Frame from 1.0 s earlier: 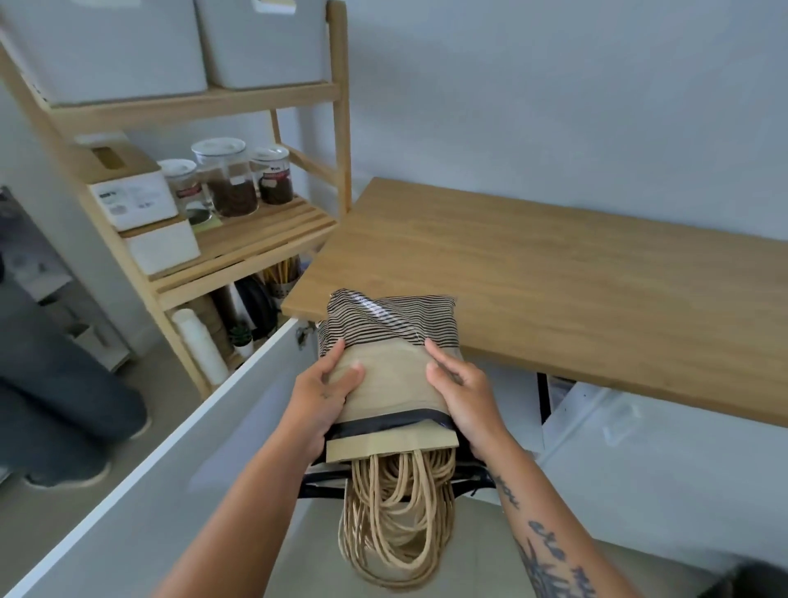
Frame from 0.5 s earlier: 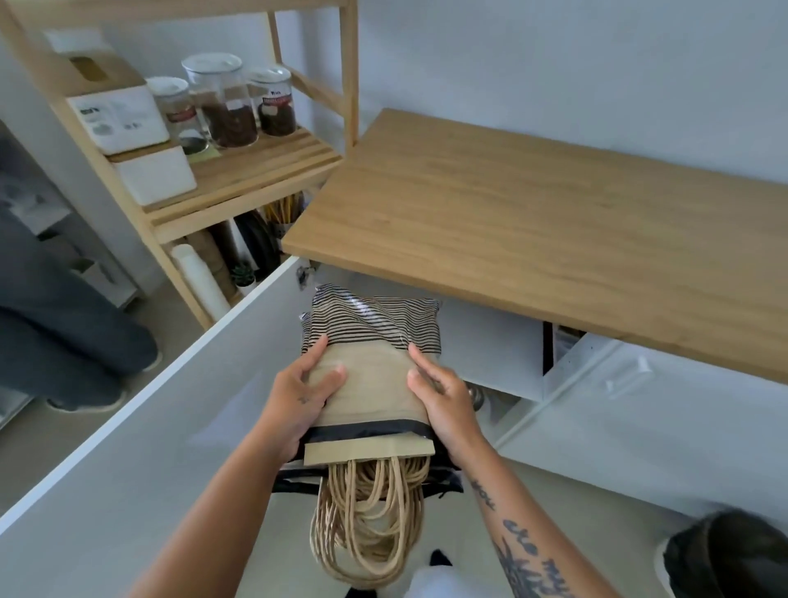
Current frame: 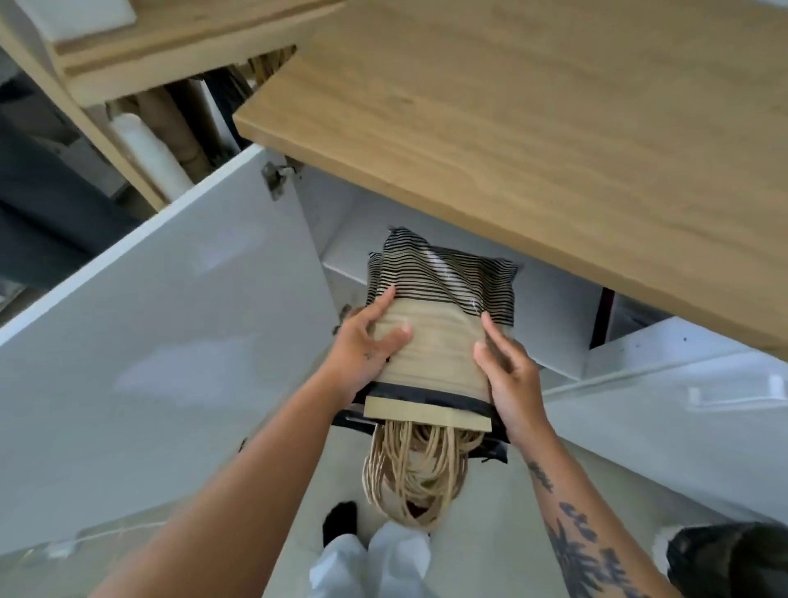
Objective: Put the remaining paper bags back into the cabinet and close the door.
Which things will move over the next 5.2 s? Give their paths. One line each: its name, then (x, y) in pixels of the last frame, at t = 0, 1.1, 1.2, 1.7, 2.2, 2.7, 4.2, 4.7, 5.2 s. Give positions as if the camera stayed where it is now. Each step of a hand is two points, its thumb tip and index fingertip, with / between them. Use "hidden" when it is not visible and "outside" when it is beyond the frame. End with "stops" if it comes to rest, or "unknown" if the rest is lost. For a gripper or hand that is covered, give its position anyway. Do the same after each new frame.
bundle of brown paper bags: (432, 360) (459, 301) (457, 302) (471, 271) (480, 232) (479, 232) (468, 257) stops
white cabinet door: (154, 370) (154, 370) (154, 370) (154, 370) (154, 370) (154, 370) (155, 406) (186, 430) (297, 447)
left hand: (413, 324)/(395, 282) (444, 320)/(422, 268) (439, 326)/(418, 276) (445, 290)/(438, 251) (454, 247)/(443, 213) (446, 241)/(438, 217) (9, 420)/outside (70, 473)/outside (282, 534)/(185, 467)
right hand: (472, 340)/(481, 307) (474, 319)/(505, 282) (475, 325)/(502, 289) (488, 293)/(510, 276) (496, 243)/(518, 231) (505, 250)/(527, 238) (433, 289)/(483, 211) (461, 298)/(496, 217) (603, 330)/(645, 253)

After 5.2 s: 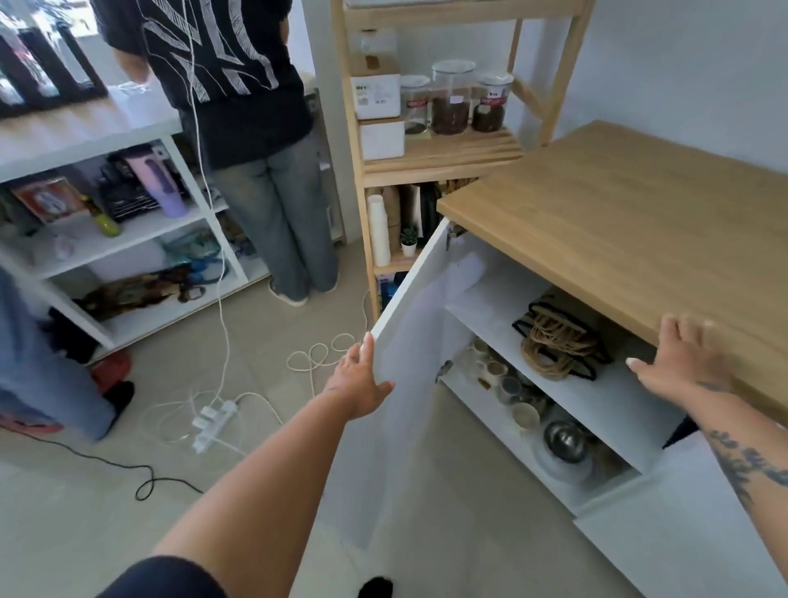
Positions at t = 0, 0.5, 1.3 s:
white cabinet door: (392, 401) (479, 432) (530, 379)
left hand: (392, 381)/(364, 329) (527, 394)/(480, 347) (608, 363)/(562, 325)
right hand: (628, 359)/(670, 318) (670, 357)/(688, 330) (626, 411)/(694, 332)

